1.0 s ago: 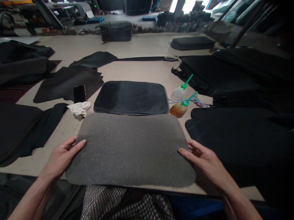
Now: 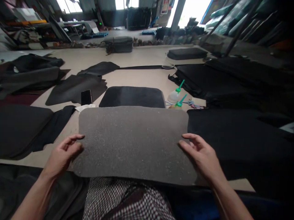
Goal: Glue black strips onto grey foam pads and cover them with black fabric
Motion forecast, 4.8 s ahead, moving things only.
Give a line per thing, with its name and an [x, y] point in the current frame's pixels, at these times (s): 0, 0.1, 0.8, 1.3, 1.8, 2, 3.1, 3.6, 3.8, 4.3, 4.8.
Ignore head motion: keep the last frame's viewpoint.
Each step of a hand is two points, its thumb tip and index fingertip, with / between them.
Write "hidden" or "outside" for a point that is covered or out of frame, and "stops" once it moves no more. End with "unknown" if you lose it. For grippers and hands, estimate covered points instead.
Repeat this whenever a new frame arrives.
right hand: [184, 140]/[183, 137] [175, 143]/[178, 138] [172, 141]/[176, 137] [171, 139]/[174, 135] [170, 140]/[173, 136] [170, 140]/[173, 136] [173, 144]/[172, 136] [175, 145]/[172, 136] [175, 146]/[172, 137] [172, 149]/[171, 137] [154, 159]/[153, 146]

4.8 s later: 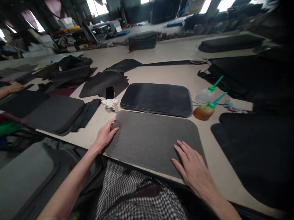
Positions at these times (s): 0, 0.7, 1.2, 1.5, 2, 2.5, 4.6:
amber glue bottle with green nozzle: [204, 112] [204, 112] [204, 112] [204, 112] [204, 112] hidden [160, 123]
left hand: [118, 127]/[116, 120] [115, 126]/[113, 119] [169, 148]/[164, 130] [127, 133]/[121, 122] [129, 150]/[129, 136] [125, 153]/[125, 139] [126, 155]/[124, 139]
right hand: [175, 159]/[174, 146] [173, 160]/[174, 145] [173, 161]/[173, 146] [172, 161]/[174, 147] [187, 156]/[186, 149] unknown

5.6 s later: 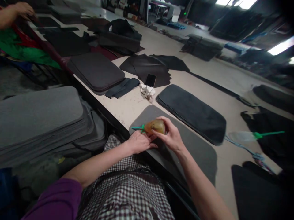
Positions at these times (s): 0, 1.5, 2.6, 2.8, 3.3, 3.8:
amber glue bottle with green nozzle: [155, 127] [188, 118] [290, 191] [215, 162] [165, 148] [237, 209]
left hand: [157, 147]/[155, 135] [166, 138]/[167, 125] [161, 126]/[162, 122] [146, 119]/[147, 116] [137, 127]/[138, 124] [136, 126]/[136, 122]
right hand: [152, 131]/[157, 120] [182, 118]/[190, 114] [282, 186]/[292, 186] [209, 161]/[213, 154] [157, 148]/[165, 140] [220, 202]/[227, 191]

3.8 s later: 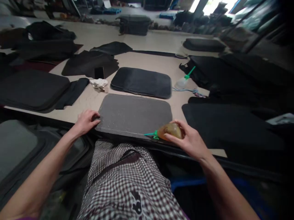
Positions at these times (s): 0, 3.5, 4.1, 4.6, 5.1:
amber glue bottle with green nozzle: [169, 132] hidden hidden [185, 96] [185, 96]
black fabric strip: hidden hidden hidden [138, 135] [148, 133]
black fabric strip: hidden hidden hidden [148, 134] [161, 144]

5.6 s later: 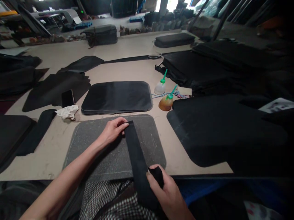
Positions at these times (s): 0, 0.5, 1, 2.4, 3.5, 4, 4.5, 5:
black fabric strip: [137, 159] [136, 148] [135, 146] stops
black fabric strip: [157, 176] [151, 163] [148, 163] [142, 173] [81, 193] [81, 155] [85, 152] [88, 150]
left hand: [129, 124]/[128, 126] [132, 118]/[131, 117] [131, 118]/[131, 117] [135, 129]/[131, 123] [73, 148]/[77, 147] [89, 122]/[90, 123] [92, 124]/[92, 126] [91, 127]/[95, 127]
right hand: [147, 173]/[147, 173] [145, 163]/[145, 155] [143, 164]/[142, 159] [141, 170]/[143, 166] [88, 178]/[92, 160] [87, 177]/[86, 165] [90, 183]/[86, 174] [90, 182]/[85, 174]

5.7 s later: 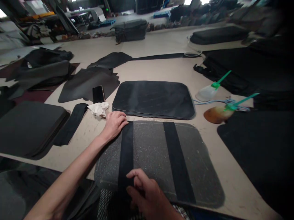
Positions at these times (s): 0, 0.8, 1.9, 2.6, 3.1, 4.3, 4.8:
black fabric strip: [126, 156] [124, 162] [124, 161] [126, 159] [147, 169] [147, 169] hidden
black fabric sheet: [262, 162] [262, 162] [262, 162] outside outside [233, 171] [131, 155]
left hand: [128, 122]/[126, 122] [125, 125]/[128, 125] [126, 133]/[126, 127] [125, 126]/[125, 123] [206, 165]/[201, 156] [236, 193]/[209, 163] [99, 149]/[88, 138]
right hand: [131, 189]/[127, 181] [126, 187]/[128, 177] [117, 198]/[119, 196] [271, 195]/[266, 180] outside/[282, 198] outside [219, 177]/[225, 180]

